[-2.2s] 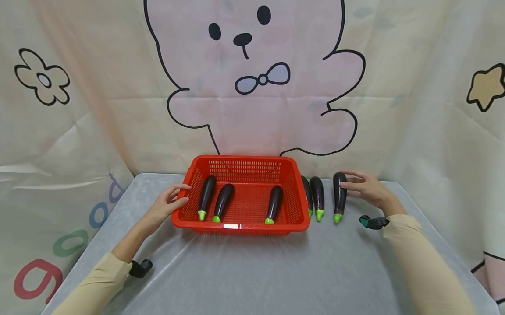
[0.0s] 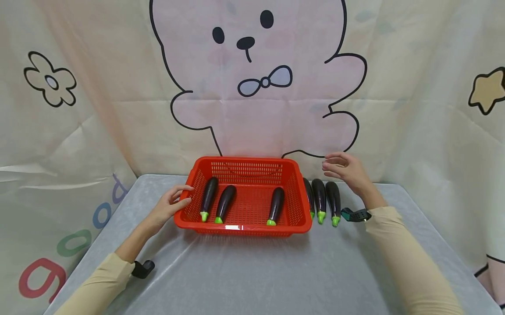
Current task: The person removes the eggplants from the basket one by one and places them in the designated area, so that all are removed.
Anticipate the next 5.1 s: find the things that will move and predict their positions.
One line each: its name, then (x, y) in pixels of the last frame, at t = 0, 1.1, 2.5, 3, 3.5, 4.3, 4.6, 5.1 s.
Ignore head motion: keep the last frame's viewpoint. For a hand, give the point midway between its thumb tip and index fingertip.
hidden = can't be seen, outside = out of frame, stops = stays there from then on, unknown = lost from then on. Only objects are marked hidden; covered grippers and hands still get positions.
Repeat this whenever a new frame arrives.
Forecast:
purple eggplant: (226, 204) (226, 204) (226, 204) (224, 204) (223, 204) (219, 201) (219, 198) (220, 188)
right hand: (329, 162) (273, 152) (235, 182) (231, 189) (229, 191) (224, 187) (223, 182) (225, 171)

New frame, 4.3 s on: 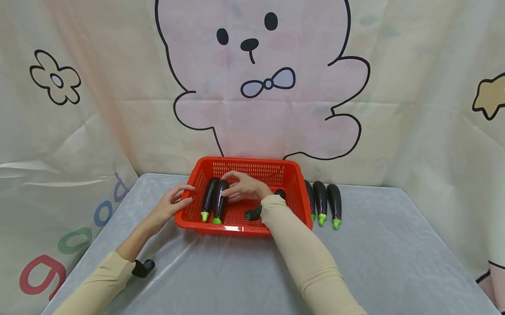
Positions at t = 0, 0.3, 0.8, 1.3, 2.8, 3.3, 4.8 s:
purple eggplant: (220, 201) (220, 199) (222, 189) (232, 179) (292, 171) (320, 173) (358, 205)
right hand: (225, 188) (225, 183) (227, 171) (238, 161) (303, 151) (334, 154) (368, 188)

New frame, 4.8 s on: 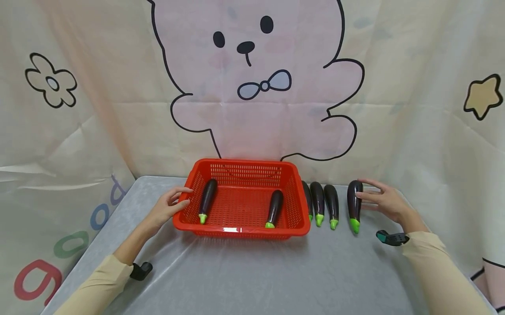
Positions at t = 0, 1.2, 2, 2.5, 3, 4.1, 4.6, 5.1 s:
right hand: (364, 188) (353, 191) (356, 176) (329, 167) (300, 161) (251, 164) (232, 174) (223, 179)

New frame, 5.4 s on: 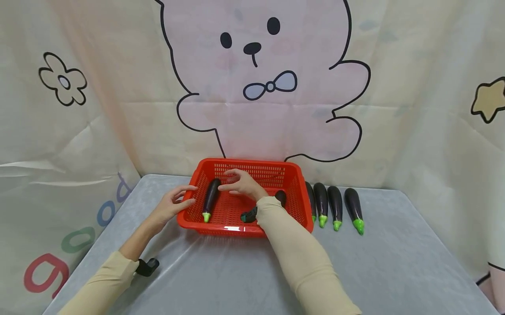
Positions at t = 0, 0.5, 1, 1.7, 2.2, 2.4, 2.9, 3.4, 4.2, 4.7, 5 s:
purple eggplant: (211, 199) (211, 199) (212, 200) (212, 199) (218, 188) (224, 184) (241, 179) (261, 177) (294, 179) (318, 180) (335, 185)
right hand: (225, 181) (220, 185) (215, 187) (214, 186) (221, 172) (228, 168) (244, 163) (265, 159) (302, 161) (328, 162) (345, 168)

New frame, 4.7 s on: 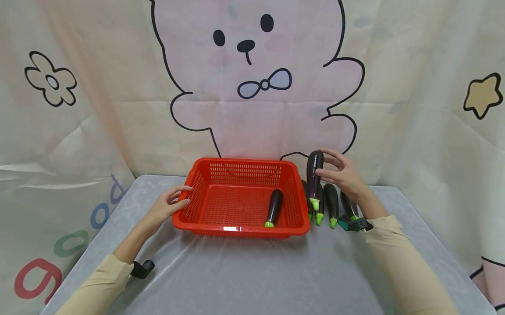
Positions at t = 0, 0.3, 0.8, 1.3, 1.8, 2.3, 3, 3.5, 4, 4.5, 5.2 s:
purple eggplant: (314, 179) (331, 184) (353, 196) (369, 203) (370, 207) (364, 208) stops
right hand: (323, 160) (340, 165) (363, 176) (379, 187) (379, 192) (373, 194) (379, 192) (381, 179) (349, 168) (320, 164) (273, 158)

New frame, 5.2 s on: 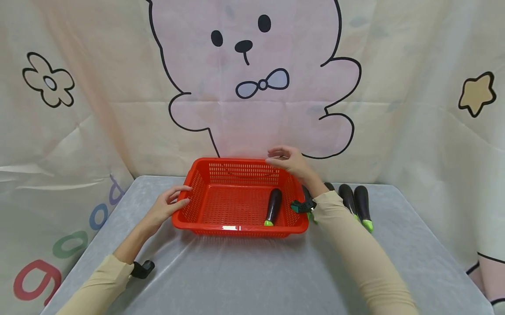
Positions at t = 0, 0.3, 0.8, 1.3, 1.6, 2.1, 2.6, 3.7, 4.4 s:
purple eggplant: (273, 207) (273, 207) (273, 207) (273, 207) (273, 207) (273, 207) (265, 206) stops
right hand: (272, 157) (264, 162) (262, 169) (263, 172) (263, 175) (261, 177) (257, 175) (258, 183) (258, 190)

